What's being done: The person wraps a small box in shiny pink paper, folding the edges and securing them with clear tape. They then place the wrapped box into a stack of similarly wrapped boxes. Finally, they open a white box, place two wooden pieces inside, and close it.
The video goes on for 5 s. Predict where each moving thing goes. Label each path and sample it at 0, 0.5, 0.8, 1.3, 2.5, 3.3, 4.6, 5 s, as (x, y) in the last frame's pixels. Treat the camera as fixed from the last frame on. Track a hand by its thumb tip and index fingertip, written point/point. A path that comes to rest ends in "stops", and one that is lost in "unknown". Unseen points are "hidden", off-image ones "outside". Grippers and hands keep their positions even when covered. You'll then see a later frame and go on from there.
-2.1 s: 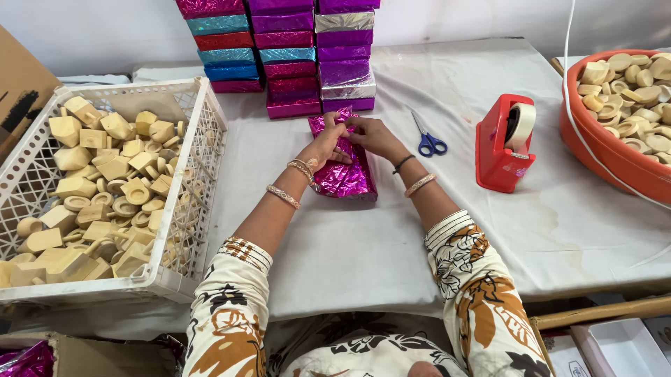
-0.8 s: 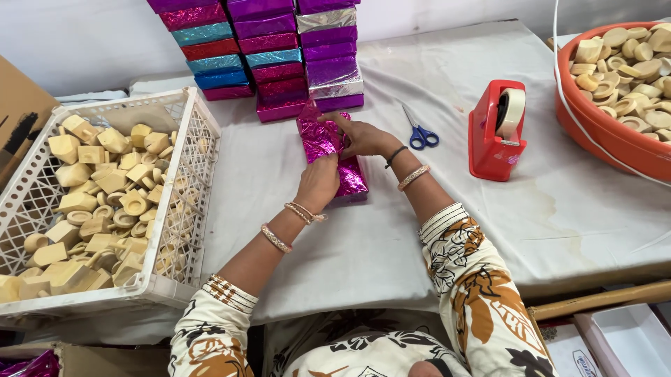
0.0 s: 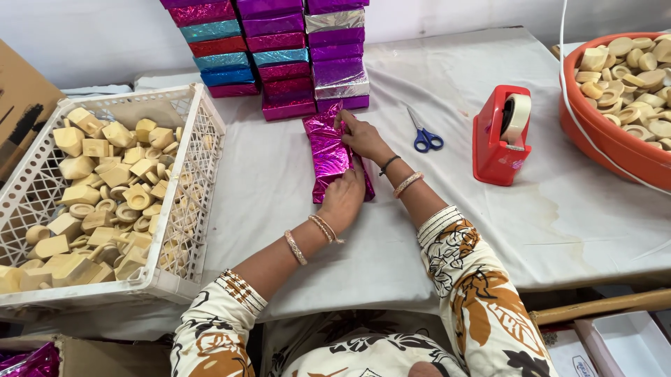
left hand: (352, 185)/(352, 161) (339, 146)/(346, 144) (306, 118)/(310, 112) (316, 108)/(312, 103) (355, 154)/(341, 123) (351, 149)/(336, 124) (356, 150)/(352, 129) (352, 150)/(348, 127)
right hand: (344, 137)/(339, 124) (339, 137)/(340, 126) (344, 137)/(341, 126) (345, 138)/(344, 127) (351, 136)/(352, 120) (351, 126)/(357, 132) (499, 82)/(508, 83) (537, 118)/(542, 132)

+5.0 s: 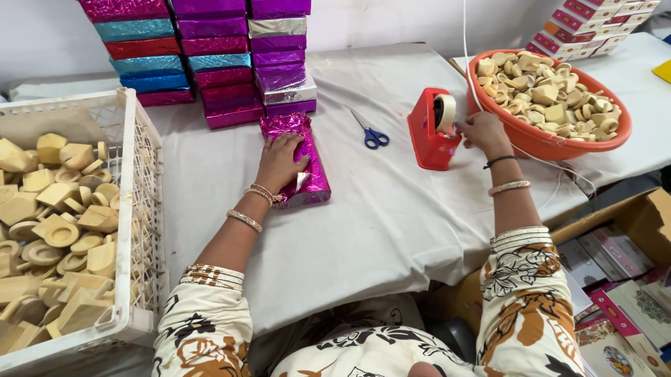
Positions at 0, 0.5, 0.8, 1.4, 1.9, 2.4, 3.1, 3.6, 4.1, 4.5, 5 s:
small box wrapped in shiny pink paper: (295, 160) (294, 159) (294, 160) (295, 160) (295, 160) (295, 160) (296, 159) (298, 159) (299, 153) (296, 131) (299, 136)
left hand: (307, 159)/(300, 137) (307, 160)/(300, 137) (307, 159)/(300, 136) (309, 158)/(301, 138) (309, 160)/(301, 138) (309, 160)/(299, 137) (310, 158)/(299, 135) (307, 155)/(295, 127) (296, 144)/(257, 122) (290, 110)/(253, 90) (295, 106)/(268, 94)
right hand: (458, 122)/(461, 133) (456, 121)/(456, 126) (457, 129)/(467, 125) (452, 144)/(464, 145) (344, 146)/(348, 135) (306, 147)/(311, 136) (310, 148)/(317, 134) (307, 142)/(318, 139) (308, 135)/(310, 129) (307, 121)/(310, 91) (310, 135)/(310, 101)

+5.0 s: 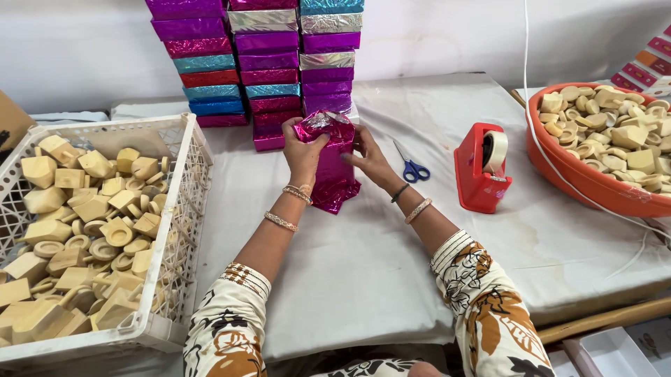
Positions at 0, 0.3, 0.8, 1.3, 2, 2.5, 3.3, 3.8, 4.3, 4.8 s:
right hand: (340, 159)/(344, 127) (341, 144)/(348, 134) (363, 118)/(363, 121) (366, 113)/(370, 106) (341, 141)/(363, 116) (341, 136)/(352, 127) (344, 138)/(351, 129) (338, 137)/(347, 122) (353, 123)/(362, 113) (347, 133)/(356, 120)

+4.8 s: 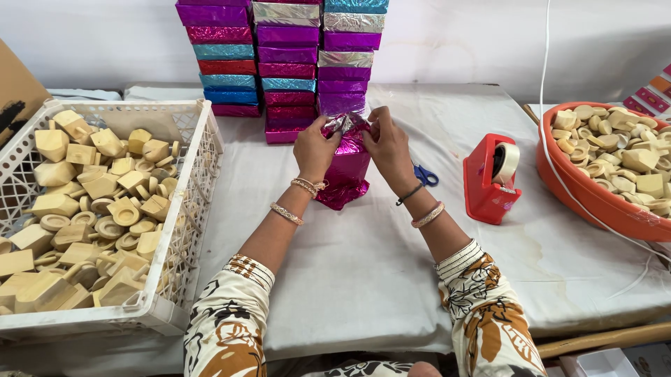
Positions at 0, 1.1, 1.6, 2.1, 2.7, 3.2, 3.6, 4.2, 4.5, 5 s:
left hand: (339, 133)/(332, 122) (340, 133)/(332, 124) (339, 132)/(331, 123) (338, 131)/(331, 121) (338, 132)/(331, 124) (336, 111)/(331, 109) (333, 142)/(312, 134) (338, 142)/(335, 138) (346, 125)/(341, 124) (332, 149)/(314, 142)
right hand: (364, 133)/(375, 120) (356, 140)/(363, 135) (352, 141)/(354, 136) (348, 141)/(351, 137) (355, 151)/(348, 145) (352, 157)/(345, 144) (355, 155)/(345, 143) (360, 149)/(347, 143) (361, 150)/(348, 146) (363, 149)/(347, 141)

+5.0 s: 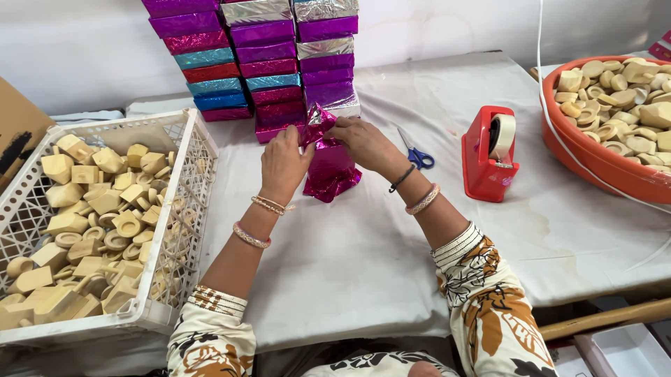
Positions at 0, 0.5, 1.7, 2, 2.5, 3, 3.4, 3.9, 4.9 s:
left hand: (313, 145)/(295, 141) (312, 143)/(307, 138) (322, 145)/(323, 138) (322, 141)/(322, 132) (328, 146)/(327, 139) (335, 168)/(330, 146) (314, 163)/(311, 143) (337, 167)/(326, 137) (340, 170)/(327, 148)
right hand: (343, 142)/(328, 136) (335, 145)/(322, 138) (344, 133)/(336, 126) (344, 138)/(334, 138) (347, 135)/(337, 128) (342, 140)/(325, 134) (344, 142)/(324, 136) (344, 140)/(326, 127) (320, 87)/(323, 87)

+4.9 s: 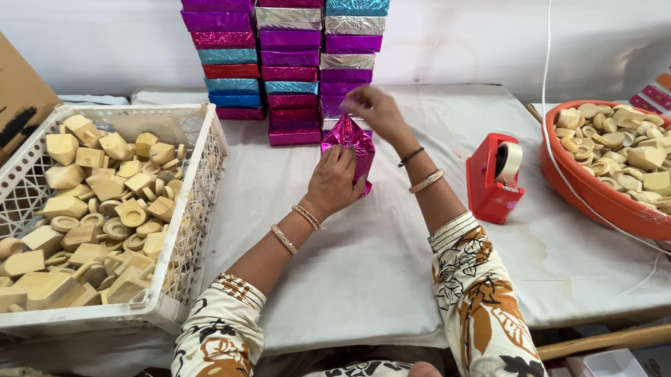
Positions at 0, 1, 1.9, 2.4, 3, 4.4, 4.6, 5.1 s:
left hand: (362, 178)/(352, 155) (334, 138)/(328, 112) (342, 139)/(330, 120) (344, 143)/(332, 126) (339, 139)/(330, 120) (339, 140)/(335, 132) (337, 143)/(336, 139) (338, 147)/(340, 144)
right hand: (350, 96)/(352, 96) (359, 133)/(358, 121) (353, 132)/(351, 122) (341, 135)/(348, 122) (346, 135)/(348, 126) (353, 140)/(348, 133) (352, 143)/(350, 138) (356, 152)/(354, 146)

